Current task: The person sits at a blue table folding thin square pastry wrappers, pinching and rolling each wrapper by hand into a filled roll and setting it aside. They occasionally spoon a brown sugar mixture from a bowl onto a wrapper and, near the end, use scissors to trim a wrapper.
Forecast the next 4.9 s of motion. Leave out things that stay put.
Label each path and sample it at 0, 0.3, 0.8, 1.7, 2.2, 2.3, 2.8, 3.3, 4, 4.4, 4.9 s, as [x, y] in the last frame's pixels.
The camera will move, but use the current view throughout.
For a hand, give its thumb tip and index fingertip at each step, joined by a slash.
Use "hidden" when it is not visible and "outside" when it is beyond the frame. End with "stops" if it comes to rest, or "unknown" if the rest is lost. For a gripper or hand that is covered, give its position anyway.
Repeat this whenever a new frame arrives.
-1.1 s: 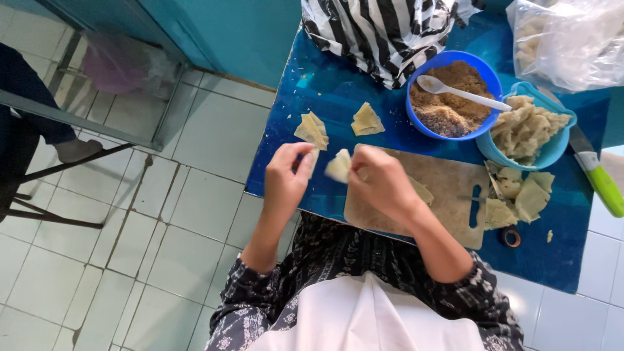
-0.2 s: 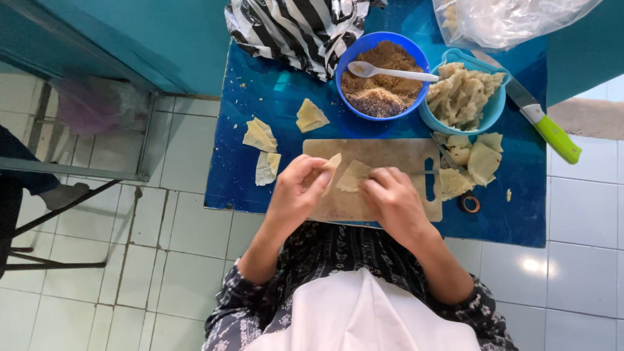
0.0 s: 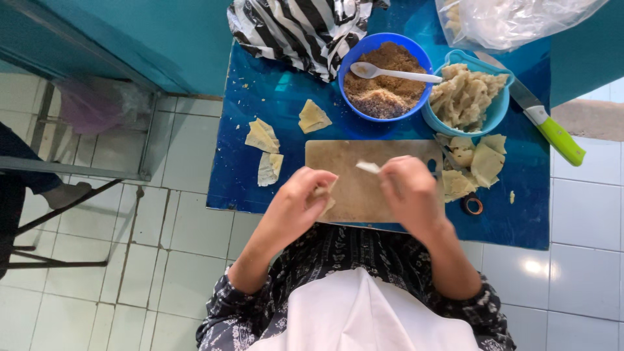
yellow pastry wrapper: [327, 195] [363, 199] [356, 193] [346, 172] [352, 171] [353, 172] [337, 168] [337, 168] [346, 163] [346, 188] [360, 193]
black-handled scissors: [460, 177] [460, 177] [460, 177] [490, 181] [504, 153] [505, 157] [414, 211] [406, 243] [377, 233] [367, 233] [380, 251]
thin translucent wrapper sheet: [370, 168] [427, 144] stops
left hand: [331, 197]/[335, 180] [362, 174]/[379, 151] [348, 187]/[340, 183] [337, 156]/[340, 140] [346, 158]/[349, 139] [347, 157]/[349, 137] [418, 219]/[434, 179] [410, 231]/[407, 183] [337, 160]/[335, 149] [333, 194]/[339, 169] [356, 201]/[353, 168]
right hand: [383, 175]/[386, 171] [467, 151]/[466, 143] [470, 205]/[483, 188] [505, 188]/[508, 189] [566, 132]/[554, 149] [556, 137]/[544, 151] [464, 188]/[453, 200] [394, 250]/[407, 223] [380, 254]/[368, 243] [368, 256]/[359, 239] [386, 279]/[366, 252]

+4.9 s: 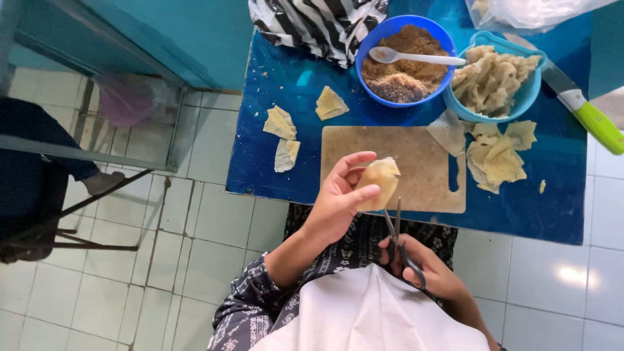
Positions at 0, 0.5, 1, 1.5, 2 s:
yellow pastry wrapper: [378, 183] [370, 201] [364, 193] [360, 193] [359, 195]
black-handled scissors: [398, 244] [394, 242] [385, 242] [383, 237] [383, 236]
left hand: [374, 192]/[372, 159] [368, 207]/[357, 166] [360, 200]/[346, 163] [355, 199]/[338, 160] [354, 202]/[338, 159]
right hand: [403, 272]/[384, 246] [393, 272]/[385, 249] [388, 273]/[376, 248] [384, 267]/[373, 244] [384, 263]/[375, 245]

